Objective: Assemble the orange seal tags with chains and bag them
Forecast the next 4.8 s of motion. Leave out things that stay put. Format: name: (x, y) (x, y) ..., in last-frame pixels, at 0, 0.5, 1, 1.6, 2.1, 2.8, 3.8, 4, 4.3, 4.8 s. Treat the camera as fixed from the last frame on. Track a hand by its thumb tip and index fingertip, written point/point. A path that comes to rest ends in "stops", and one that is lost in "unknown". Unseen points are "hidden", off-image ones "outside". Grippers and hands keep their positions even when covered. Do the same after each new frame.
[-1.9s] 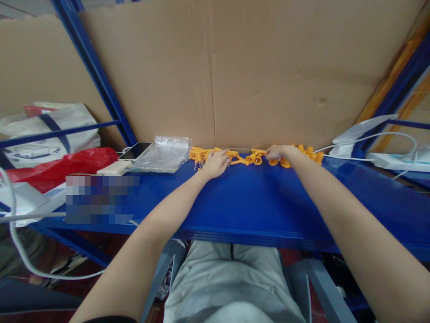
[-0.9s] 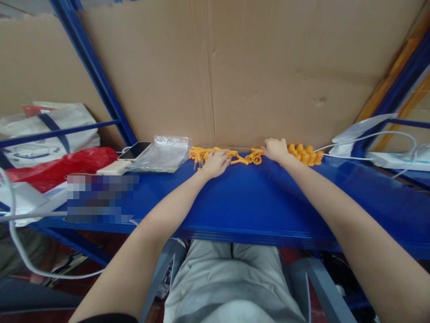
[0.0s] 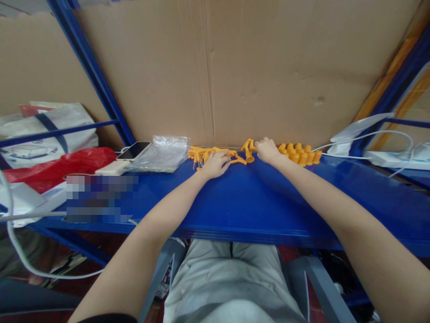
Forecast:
orange T-handle corkscrew: (247, 146) (244, 136) (234, 152) (234, 156) (232, 155) (234, 156) (227, 153) (222, 151) (227, 146) (222, 146)
orange plastic corkscrew sleeve: (257, 147) (259, 136) (244, 153) (244, 153) (243, 156) (245, 153) (265, 143) (276, 142) (275, 156) (274, 157)
left hand: (228, 163)/(231, 162) (227, 157)/(234, 145) (235, 155)/(239, 151) (239, 156)/(237, 162) (234, 159)/(233, 164) (243, 155)/(239, 163) (234, 155)/(230, 160) (226, 152)/(226, 153) (224, 154)/(229, 152) (227, 160)/(225, 152)
right hand: (258, 150)/(255, 148) (261, 139)/(253, 129) (246, 156)/(240, 151) (248, 153)/(241, 154) (243, 159)/(241, 156) (248, 150)/(242, 152) (263, 145)/(261, 142) (272, 142)/(275, 141) (272, 151)/(274, 152) (275, 150)/(276, 152)

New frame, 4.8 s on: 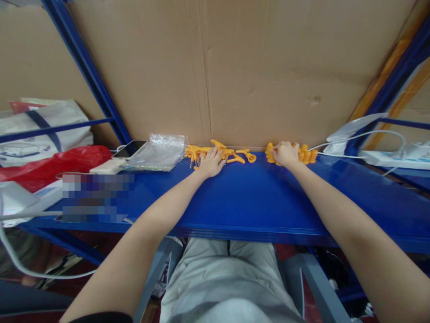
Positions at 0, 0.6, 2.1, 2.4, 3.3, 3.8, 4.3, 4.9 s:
orange T-handle corkscrew: (242, 152) (242, 152) (234, 154) (233, 156) (223, 158) (222, 145) stops
orange plastic corkscrew sleeve: (251, 158) (251, 158) (245, 158) (244, 159) (261, 143) (272, 161) stops
left hand: (224, 159)/(222, 151) (222, 158)/(223, 155) (228, 156)/(234, 149) (229, 158)/(232, 156) (231, 158)/(229, 164) (220, 150)/(225, 147) (222, 160)/(223, 151) (216, 157)/(223, 154)
right hand: (272, 149)/(273, 151) (269, 152)/(274, 152) (245, 160)/(241, 157) (240, 162)/(239, 157) (262, 143)/(258, 142) (269, 159)/(273, 161) stops

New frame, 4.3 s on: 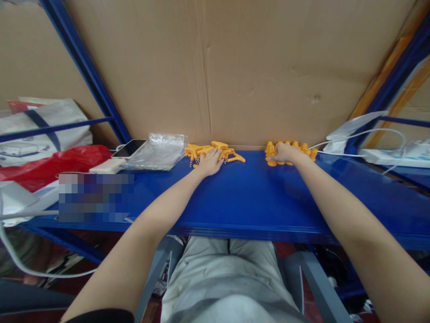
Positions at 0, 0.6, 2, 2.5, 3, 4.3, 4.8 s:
orange plastic corkscrew sleeve: (271, 160) (272, 160) (270, 160) (268, 161) (267, 161) (254, 158) (249, 157)
orange T-handle corkscrew: hidden hidden (211, 154) (215, 147) (223, 158) (224, 157) (228, 159)
left hand: (222, 159)/(223, 150) (215, 157)/(223, 153) (212, 156)/(219, 157) (217, 142)/(220, 142) (228, 151)/(224, 160) (225, 157)/(226, 154) (230, 160)/(229, 156)
right hand: (268, 159)/(274, 158) (270, 158)/(273, 157) (268, 157)/(272, 159) (264, 158)/(270, 160) (264, 159)/(269, 161) (254, 161)/(250, 158) (245, 160)/(240, 156)

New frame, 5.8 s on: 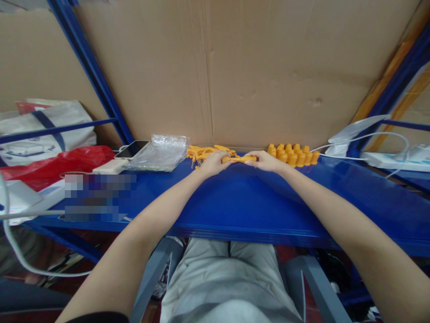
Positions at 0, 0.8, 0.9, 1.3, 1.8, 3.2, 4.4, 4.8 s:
right hand: (243, 162)/(241, 160) (246, 149)/(247, 157) (247, 148)/(246, 156) (246, 152)/(247, 160) (245, 153)/(245, 157) (244, 156)/(246, 157) (244, 159)/(243, 155) (242, 161)/(243, 159)

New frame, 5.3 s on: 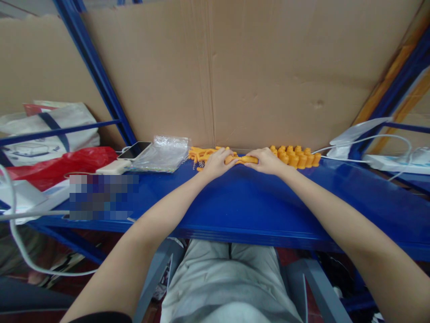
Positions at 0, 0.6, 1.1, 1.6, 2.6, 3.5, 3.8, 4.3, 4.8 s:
orange plastic corkscrew sleeve: hidden hidden (273, 159) (273, 159) (273, 159) (273, 159) (273, 159) (265, 166) (265, 164)
orange plastic corkscrew sleeve: (251, 160) (255, 149) (263, 147) (265, 150) stops
orange T-handle corkscrew: (232, 159) (247, 141) (267, 131) (270, 136) stops
left hand: (236, 159)/(233, 155) (234, 157)/(236, 144) (232, 158)/(235, 150) (232, 159)/(236, 152) (234, 163)/(237, 162) (242, 168)/(243, 171) (238, 168)/(244, 170) (235, 167)/(243, 165) (233, 170)/(236, 167)
right hand: (243, 164)/(243, 160) (249, 151)/(252, 152) (259, 139)/(262, 138) (265, 142)/(262, 144) (272, 146)/(273, 144) (272, 144)/(272, 144) (279, 138)/(281, 138) (265, 157)/(267, 160) (261, 169)/(263, 167)

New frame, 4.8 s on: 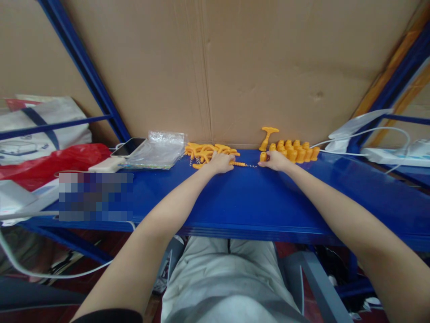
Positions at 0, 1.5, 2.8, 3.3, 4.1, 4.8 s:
orange plastic corkscrew sleeve: (263, 159) (257, 158) (254, 155) (253, 152) (252, 155) (253, 158)
orange T-handle corkscrew: (234, 162) (237, 158) (234, 155) (232, 153) (233, 155) (235, 156)
left hand: (231, 165)/(234, 162) (236, 161)/(240, 157) (237, 157)/(235, 152) stops
right hand: (259, 164)/(262, 163) (255, 162)/(251, 159) (254, 151)/(257, 157) (254, 156)/(254, 151) (253, 149)/(258, 159) (249, 152)/(253, 155)

